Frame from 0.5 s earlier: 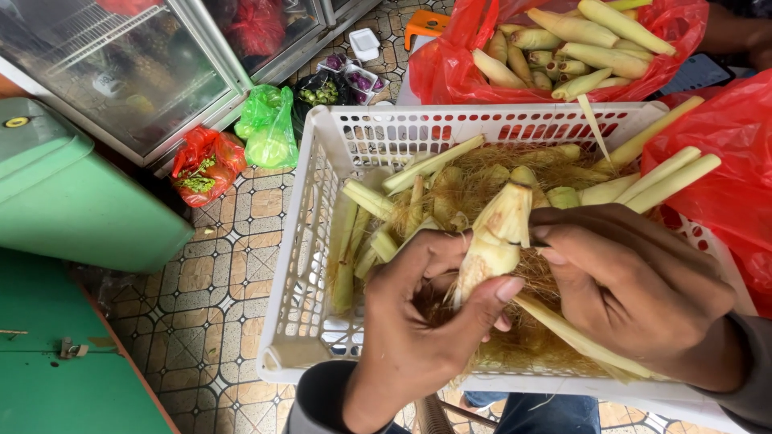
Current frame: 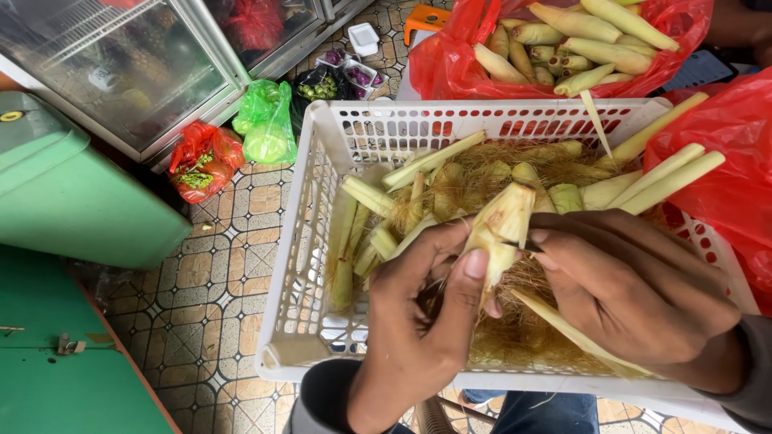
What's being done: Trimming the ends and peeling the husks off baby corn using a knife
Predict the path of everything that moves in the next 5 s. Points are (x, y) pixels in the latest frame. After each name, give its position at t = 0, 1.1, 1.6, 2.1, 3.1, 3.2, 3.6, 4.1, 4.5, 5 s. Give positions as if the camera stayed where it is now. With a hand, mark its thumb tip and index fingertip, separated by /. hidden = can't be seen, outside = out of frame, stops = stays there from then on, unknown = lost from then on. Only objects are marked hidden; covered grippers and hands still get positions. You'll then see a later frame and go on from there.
baby corn cob: (497, 239) (498, 248) (497, 241) (499, 198) (469, 130) (473, 128) (458, 141) (446, 146) (451, 158) (458, 159)
black-handled knife: (533, 246) hidden (570, 216) (576, 244) (573, 254) (571, 259) (552, 256) (547, 277) (546, 260) (559, 252)
left hand: (484, 258)/(494, 236) (468, 251)/(499, 232) (524, 262)/(483, 223) (506, 215)/(495, 200) (518, 225)/(504, 174) (527, 198)/(500, 160) (487, 188)/(489, 167) (500, 177)/(495, 132) (442, 137)/(443, 181) (339, 107)/(350, 134)
right hand: (547, 255)/(542, 238) (545, 251)/(534, 236) (524, 228)/(531, 217) (516, 191)/(536, 206) (565, 144)/(555, 162) (560, 144)/(547, 169) (533, 184)/(529, 185) (533, 182)/(505, 212) (492, 232)/(504, 250) (504, 212)/(486, 230)

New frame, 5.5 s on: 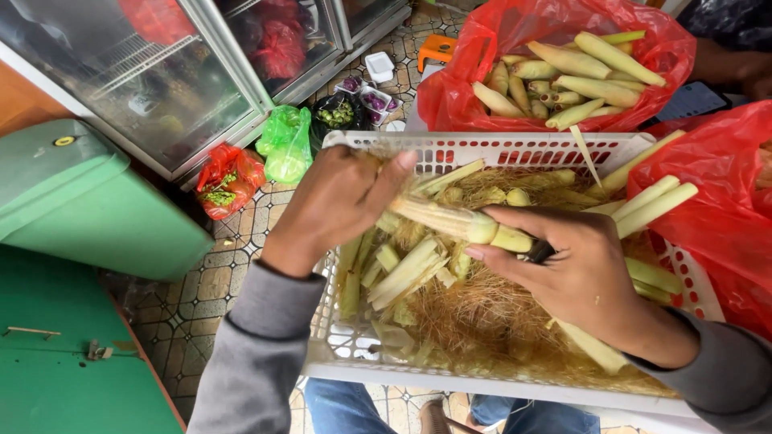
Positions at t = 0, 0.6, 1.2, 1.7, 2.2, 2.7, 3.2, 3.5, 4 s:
baby corn cob: (449, 219) (480, 190) (487, 220) (457, 214) (452, 228) (456, 225) (470, 169) (486, 161) (532, 126)
black-handled knife: (542, 251) (593, 223) (557, 238) (556, 221) (542, 224) (547, 221) (570, 187) (566, 205) (616, 201)
left hand: (406, 161)/(375, 210) (411, 193)/(415, 186) (476, 221)/(488, 204) (390, 200)/(395, 201) (386, 192)/(401, 189) (394, 204)/(412, 195) (402, 192)/(407, 164) (398, 128)/(438, 139) (492, 189)/(526, 165)
right hand: (479, 257)/(488, 210) (520, 210)/(531, 169) (524, 208)/(505, 200) (522, 209)/(500, 188) (501, 231)/(481, 201) (502, 227)/(486, 198) (514, 197)/(517, 150) (509, 196)/(529, 155) (549, 166)/(582, 137)

